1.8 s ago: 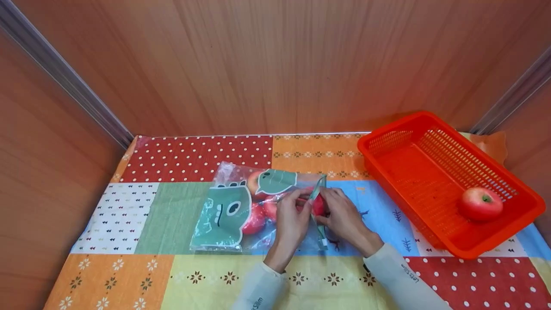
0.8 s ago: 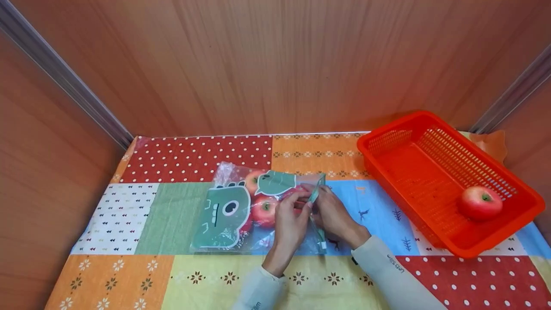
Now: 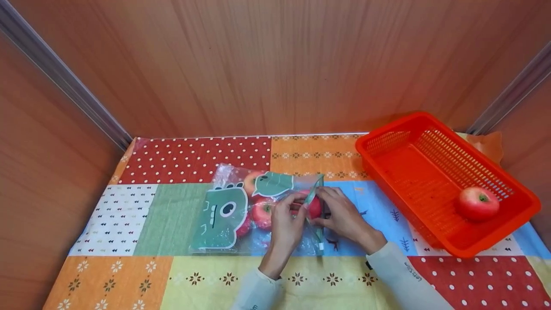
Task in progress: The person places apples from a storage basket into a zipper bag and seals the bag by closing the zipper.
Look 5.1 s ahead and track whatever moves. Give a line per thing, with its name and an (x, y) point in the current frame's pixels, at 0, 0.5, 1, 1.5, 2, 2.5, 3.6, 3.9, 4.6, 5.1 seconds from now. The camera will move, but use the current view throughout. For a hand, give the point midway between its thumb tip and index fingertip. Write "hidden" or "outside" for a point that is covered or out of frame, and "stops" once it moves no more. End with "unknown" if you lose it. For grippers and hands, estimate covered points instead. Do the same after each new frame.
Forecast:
right hand: (307, 206) (318, 207) (345, 204) (360, 203) (380, 199) (407, 196) (459, 198) (465, 201) (479, 205) (477, 208)

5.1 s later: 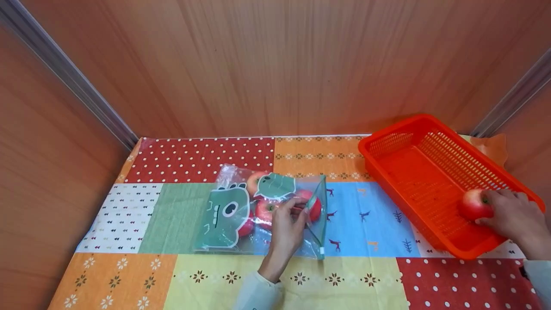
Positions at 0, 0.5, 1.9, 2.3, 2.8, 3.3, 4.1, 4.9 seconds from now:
red apple: (478, 205) (477, 205) (467, 206) (462, 206) (458, 204) (451, 205) (447, 208) (440, 207)
right hand: (480, 211) (479, 210) (467, 206) (462, 207) (456, 205) (448, 208) (442, 210) (434, 207)

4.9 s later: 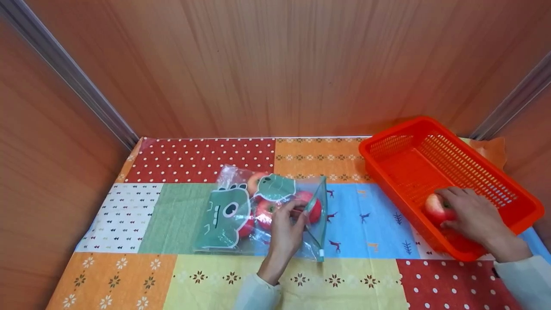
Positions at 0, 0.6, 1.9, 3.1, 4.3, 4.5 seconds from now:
red apple: (441, 208) (439, 194) (394, 195) (348, 210) (320, 220) (318, 221)
right hand: (434, 209) (433, 200) (389, 200) (344, 215) (313, 220) (310, 220)

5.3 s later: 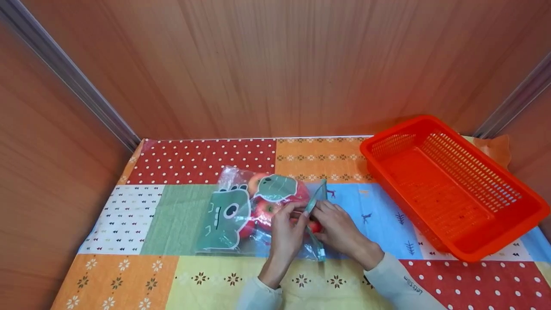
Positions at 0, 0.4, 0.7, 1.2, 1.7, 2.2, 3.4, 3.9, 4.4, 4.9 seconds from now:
left hand: (304, 209) (305, 208) (305, 209) (306, 211) (306, 212) (306, 214) (309, 217) (313, 253) (313, 262) (309, 261)
right hand: (303, 220) (301, 220) (303, 220) (327, 202) (322, 188) (317, 185) (318, 181) (320, 179) (321, 178) (325, 176)

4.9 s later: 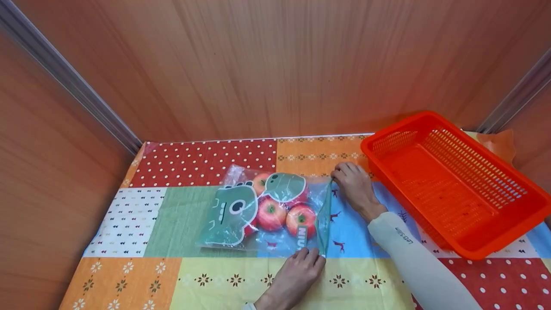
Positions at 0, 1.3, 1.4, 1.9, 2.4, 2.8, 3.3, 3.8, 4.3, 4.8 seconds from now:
clear zipper bag with green dinosaur print: (268, 213) (284, 200) (285, 200) (288, 199) (292, 198) (297, 197) (302, 194) (307, 193) (313, 193) (319, 195)
red apple: (296, 193) (296, 193) (296, 193) (296, 193) (312, 190) (315, 189) (319, 187) (322, 187) (317, 189) hidden
red apple: (301, 220) (313, 215) (313, 215) (313, 217) (312, 218) (309, 213) (307, 204) (310, 204) (307, 199) (307, 200)
left hand: (312, 261) (298, 244) (298, 243) (296, 243) (292, 240) (285, 235) (277, 228) (277, 228) (269, 216) (264, 204)
right hand: (326, 175) (350, 173) (351, 174) (357, 178) (363, 178) (368, 179) (375, 181) (383, 180) (387, 180) (396, 180)

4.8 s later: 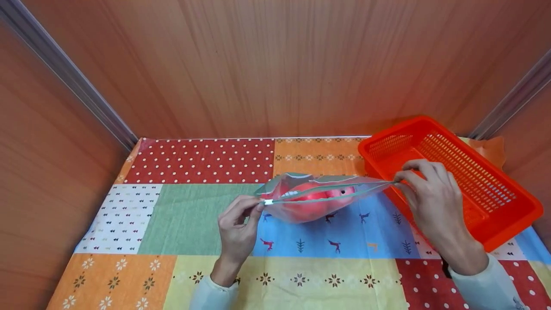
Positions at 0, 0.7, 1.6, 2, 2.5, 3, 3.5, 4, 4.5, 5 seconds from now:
clear zipper bag with green dinosaur print: (317, 195) (322, 197) (326, 195) (327, 194) (328, 197) (338, 202) (345, 201) (343, 201) (334, 203) (331, 203)
red apple: (340, 193) (346, 195) (350, 200) (351, 201) (353, 207) (363, 215) (360, 213) (364, 212) hidden hidden
red apple: (307, 200) (312, 198) (314, 200) (316, 200) (319, 204) (311, 203) (312, 204) (312, 204) (313, 205) (317, 205)
left hand: (262, 203) (258, 189) (260, 175) (266, 172) (269, 170) (275, 171) stops
right hand: (392, 182) (402, 174) (414, 164) (410, 164) (403, 168) (295, 179) (278, 170) (285, 167) (297, 167) (308, 168)

